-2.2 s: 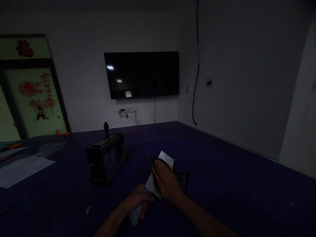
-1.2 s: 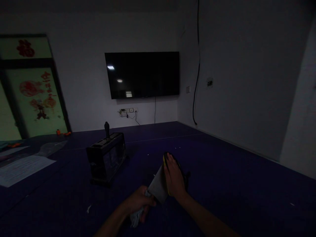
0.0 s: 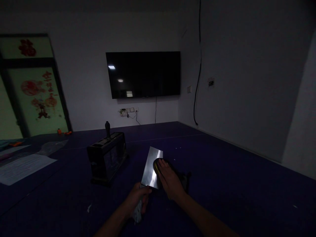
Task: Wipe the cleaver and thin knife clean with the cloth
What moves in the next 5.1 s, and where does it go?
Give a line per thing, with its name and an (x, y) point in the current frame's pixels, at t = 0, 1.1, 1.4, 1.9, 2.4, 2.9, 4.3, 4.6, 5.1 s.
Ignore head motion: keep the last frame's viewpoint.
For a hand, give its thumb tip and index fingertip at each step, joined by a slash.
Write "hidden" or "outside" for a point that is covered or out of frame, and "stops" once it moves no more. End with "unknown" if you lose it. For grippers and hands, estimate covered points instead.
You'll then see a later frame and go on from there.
cleaver with pale patterned handle: (148, 178) (142, 174) (142, 174) (141, 174) (142, 174) (143, 174) (146, 176) (145, 176) (148, 168)
left hand: (152, 189)/(148, 195) (147, 182)/(144, 192) (146, 181)/(143, 193) (145, 180)/(141, 192) unknown
right hand: (159, 175)/(156, 163) (156, 191)/(145, 180) stops

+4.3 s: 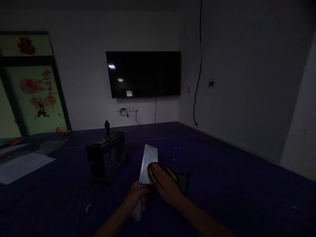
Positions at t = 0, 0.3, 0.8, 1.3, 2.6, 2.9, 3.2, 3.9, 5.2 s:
cleaver with pale patterned handle: (145, 175) (145, 175) (147, 168) (144, 174) (147, 177) (147, 178) stops
left hand: (150, 189)/(147, 191) (150, 189)/(147, 191) (151, 190)/(148, 196) (150, 190)/(147, 192) (151, 194)/(148, 194) (151, 193)/(148, 193) (152, 196)/(149, 197) (151, 193)/(149, 193) (152, 195)/(149, 196)

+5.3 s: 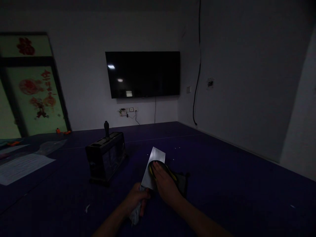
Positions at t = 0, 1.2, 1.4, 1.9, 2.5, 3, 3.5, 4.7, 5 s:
left hand: (151, 196)/(148, 196) (152, 199)/(149, 197) (151, 196)/(148, 196) (151, 197)/(148, 196) (152, 202)/(150, 199) (151, 197)/(148, 196) (151, 198)/(148, 196) (152, 201)/(149, 198) (150, 197)/(147, 197)
right hand: (159, 180)/(150, 167) (162, 178)/(153, 165) (163, 176)/(156, 165) (163, 177)/(157, 164) (162, 176)/(154, 163) (164, 174)/(159, 163) (163, 176)/(159, 162) (165, 173)/(160, 161) (165, 172)/(162, 160)

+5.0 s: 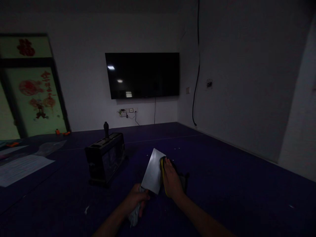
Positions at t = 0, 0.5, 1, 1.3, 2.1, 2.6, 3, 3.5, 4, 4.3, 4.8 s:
cleaver with pale patterned handle: (149, 181) (152, 185) (152, 184) (151, 184) (153, 186) (154, 187) (154, 188) (153, 188) (147, 181) (148, 167) (142, 175)
yellow and gray cloth: (174, 174) (172, 173) (174, 174) (174, 174) (173, 174) (173, 174) (174, 173) (173, 174) (169, 176) stops
left hand: (150, 197)/(147, 197) (152, 204)/(149, 202) (151, 203)/(148, 200) (151, 202)/(148, 200) (153, 206)/(148, 204) (153, 207)/(149, 206) (152, 208)/(149, 207) (153, 207)/(149, 205) (151, 197)/(148, 198) (148, 192)/(145, 196) (145, 187)/(143, 191)
right hand: (165, 172)/(162, 160) (163, 176)/(156, 163) (164, 173)/(159, 160) (167, 170)/(165, 158) (165, 172)/(161, 159) (166, 172)/(163, 159) (166, 170)/(164, 157) (165, 172)/(162, 159) (157, 183)/(147, 172) (155, 190)/(142, 179) (156, 186)/(145, 179)

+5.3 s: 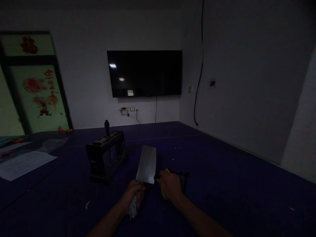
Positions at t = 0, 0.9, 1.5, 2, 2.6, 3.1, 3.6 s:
cleaver with pale patterned handle: (144, 174) (110, 115) (102, 111) (99, 118) (108, 120) (116, 125) (120, 128)
left hand: (144, 187)/(143, 189) (95, 122)/(93, 120) (96, 109)/(85, 105) (85, 113)/(82, 111) (99, 110)/(102, 112) (116, 112)/(116, 116) (120, 124)/(119, 128)

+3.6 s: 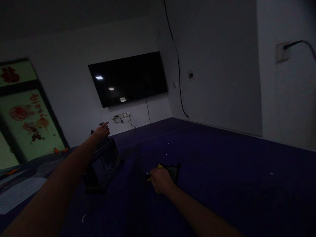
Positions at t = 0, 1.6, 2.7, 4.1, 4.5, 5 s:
cleaver with pale patterned handle: (103, 136) hidden (98, 142) stops
yellow and gray cloth: (165, 176) (162, 177) (151, 184) (150, 183) stops
thin knife with dark handle: hidden (107, 127) (141, 167) (141, 169) (142, 169) (145, 169)
left hand: (106, 132)/(105, 136) (112, 120)/(113, 116) (139, 190)/(144, 183) (143, 186)/(145, 195) (144, 186)/(146, 193) (148, 187)/(148, 195)
right hand: (152, 178)/(151, 179) (151, 172)/(148, 172) (142, 174)/(143, 180) (140, 173)/(144, 182) (141, 177)/(141, 178) (142, 173)/(142, 177)

